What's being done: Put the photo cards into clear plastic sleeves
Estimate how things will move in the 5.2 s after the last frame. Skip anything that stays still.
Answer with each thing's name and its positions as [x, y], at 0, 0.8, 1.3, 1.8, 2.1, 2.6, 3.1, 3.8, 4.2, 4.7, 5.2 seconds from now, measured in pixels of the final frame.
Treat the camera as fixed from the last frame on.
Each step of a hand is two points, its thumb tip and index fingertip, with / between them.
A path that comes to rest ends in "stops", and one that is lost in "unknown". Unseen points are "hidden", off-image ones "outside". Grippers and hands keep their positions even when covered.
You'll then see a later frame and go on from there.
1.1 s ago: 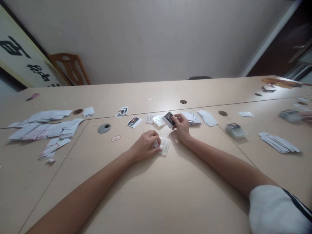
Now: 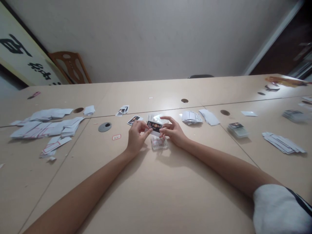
black photo sticker: [155, 125] [152, 127] [155, 129] [156, 129] [155, 129] [153, 129] [149, 122] [141, 122] [145, 124] [146, 126] [156, 128]
white backing paper with black outline: [155, 128] [153, 129] [156, 131] [157, 131] [156, 131] [156, 130] [157, 124] [170, 115] [186, 115] [189, 116] [189, 116]
left hand: [152, 128]/[148, 130] [153, 130]/[153, 127] [155, 132]/[156, 132] [155, 133]/[155, 134] [154, 133]/[154, 134] [151, 130]/[151, 132] [143, 123]/[143, 125] [138, 122]/[137, 123] [142, 123]/[142, 124] [145, 125]/[146, 127] [156, 135]/[157, 134]
right hand: [160, 131]/[160, 120] [159, 130]/[159, 130] [158, 131]/[158, 132] [158, 132]/[157, 133] [157, 132]/[157, 133] [160, 130]/[161, 130] [165, 126]/[165, 126] [175, 120]/[177, 119] [190, 111]/[194, 116] [165, 122]/[165, 125] [159, 128]/[159, 128]

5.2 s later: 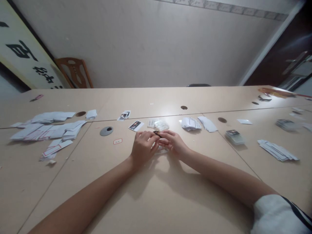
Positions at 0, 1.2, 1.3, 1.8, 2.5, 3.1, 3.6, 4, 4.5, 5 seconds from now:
black photo sticker: [157, 133] [164, 132] [163, 134] [161, 137] stops
clear plastic case: [160, 147] [157, 141] [157, 140] [160, 141] stops
left hand: [157, 140]/[158, 139] [158, 146]/[153, 134] [159, 145]/[154, 133] [165, 144]/[157, 136] [159, 136]/[158, 136] stops
right hand: [161, 134]/[161, 133] [166, 129]/[166, 130] [165, 131]/[165, 132] [163, 135]/[163, 136] stops

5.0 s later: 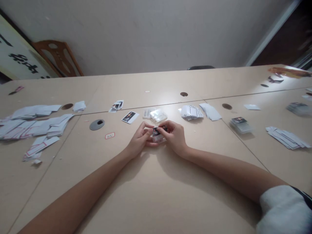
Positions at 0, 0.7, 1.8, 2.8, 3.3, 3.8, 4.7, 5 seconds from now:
black photo sticker: [159, 131] [158, 130] [157, 128] [156, 127] [154, 130] [151, 132] [154, 127] [154, 127]
clear plastic case: [158, 135] [157, 134] [157, 132] [155, 131] [153, 133] [151, 135] [155, 131] [154, 131]
left hand: [155, 129]/[152, 129] [155, 128]/[152, 129] [153, 127]/[151, 128] [153, 126]/[149, 127] [153, 126]/[149, 128] [151, 127]/[150, 129] stops
right hand: [159, 128]/[159, 129] [160, 126]/[159, 128] [162, 126]/[165, 122] [162, 125]/[164, 124] [160, 131]/[158, 130] [158, 138]/[153, 137] [162, 124]/[165, 125] [162, 122]/[165, 124]

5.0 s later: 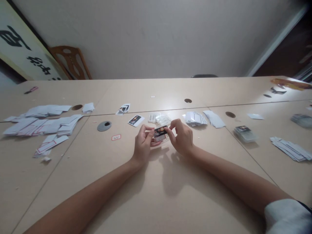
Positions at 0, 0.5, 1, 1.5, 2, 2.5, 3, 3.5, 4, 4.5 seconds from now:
black photo sticker: [160, 131] [161, 131] [160, 130] [160, 131] [159, 130] [157, 126] [180, 120] [243, 123] [237, 126] [219, 132]
clear plastic case: [160, 135] [161, 134] [160, 134] [160, 134] [160, 134] [157, 130] [182, 123] [244, 126] [238, 128] [222, 136]
clear plastic case with photo label: [244, 131] [244, 131] [244, 131] [244, 131] [244, 131] [244, 131] [244, 131] [241, 129] [238, 127] [236, 126]
left hand: [156, 129]/[153, 131] [156, 130]/[153, 132] [157, 130]/[153, 132] [157, 129]/[153, 132] [155, 128]/[152, 130] [153, 127]/[148, 128] [142, 123]/[139, 118] [137, 124]/[134, 119] stops
right hand: [168, 127]/[171, 129] [167, 126]/[172, 128] [167, 126]/[171, 128] [167, 126]/[171, 128] [165, 128]/[170, 125] [156, 138]/[165, 123] [177, 131]/[190, 116] [236, 127]/[256, 118] [233, 132]/[249, 118] [227, 130]/[242, 118]

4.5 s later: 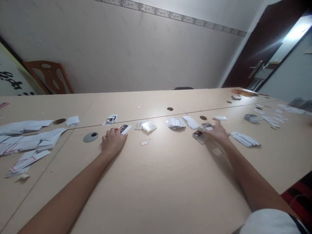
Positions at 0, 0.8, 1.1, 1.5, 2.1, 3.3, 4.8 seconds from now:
black photo sticker: [197, 133] [197, 133] [195, 135] [193, 133] [215, 126] hidden hidden
clear plastic case: [200, 136] [200, 136] [198, 137] [196, 135] [216, 128] [213, 130] [213, 130]
clear plastic case with photo label: [208, 127] [202, 130] [200, 130] [198, 132] [218, 127] stops
black photo sticker on white backing: [125, 129] [125, 129] [125, 129] [125, 129] [125, 129] [139, 133] [138, 133]
left hand: [125, 134]/[121, 129] [125, 133]/[121, 129] [126, 133]/[122, 129] [126, 134]/[121, 129] [125, 134]/[122, 129] [139, 136]/[138, 130] [138, 137]/[141, 136]
right hand: [201, 131]/[211, 120] [206, 127]/[215, 119] [199, 131]/[204, 122] [192, 139]/[197, 125] [212, 129]/[223, 122] [145, 131]/[146, 132] [142, 135]/[140, 136]

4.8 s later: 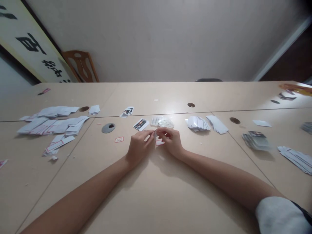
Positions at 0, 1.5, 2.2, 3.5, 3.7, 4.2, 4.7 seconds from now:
left hand: [155, 134]/[157, 133] [151, 133]/[152, 134] [155, 132]/[152, 130] [146, 128]/[145, 129] [144, 126]/[144, 127] [149, 130]/[148, 132] [147, 126]/[144, 127]
right hand: [159, 132]/[157, 133] [159, 134]/[158, 134] [159, 133]/[160, 133] [161, 135]/[160, 135] [161, 136]/[160, 136] [162, 128]/[162, 134] [160, 136]/[161, 138]

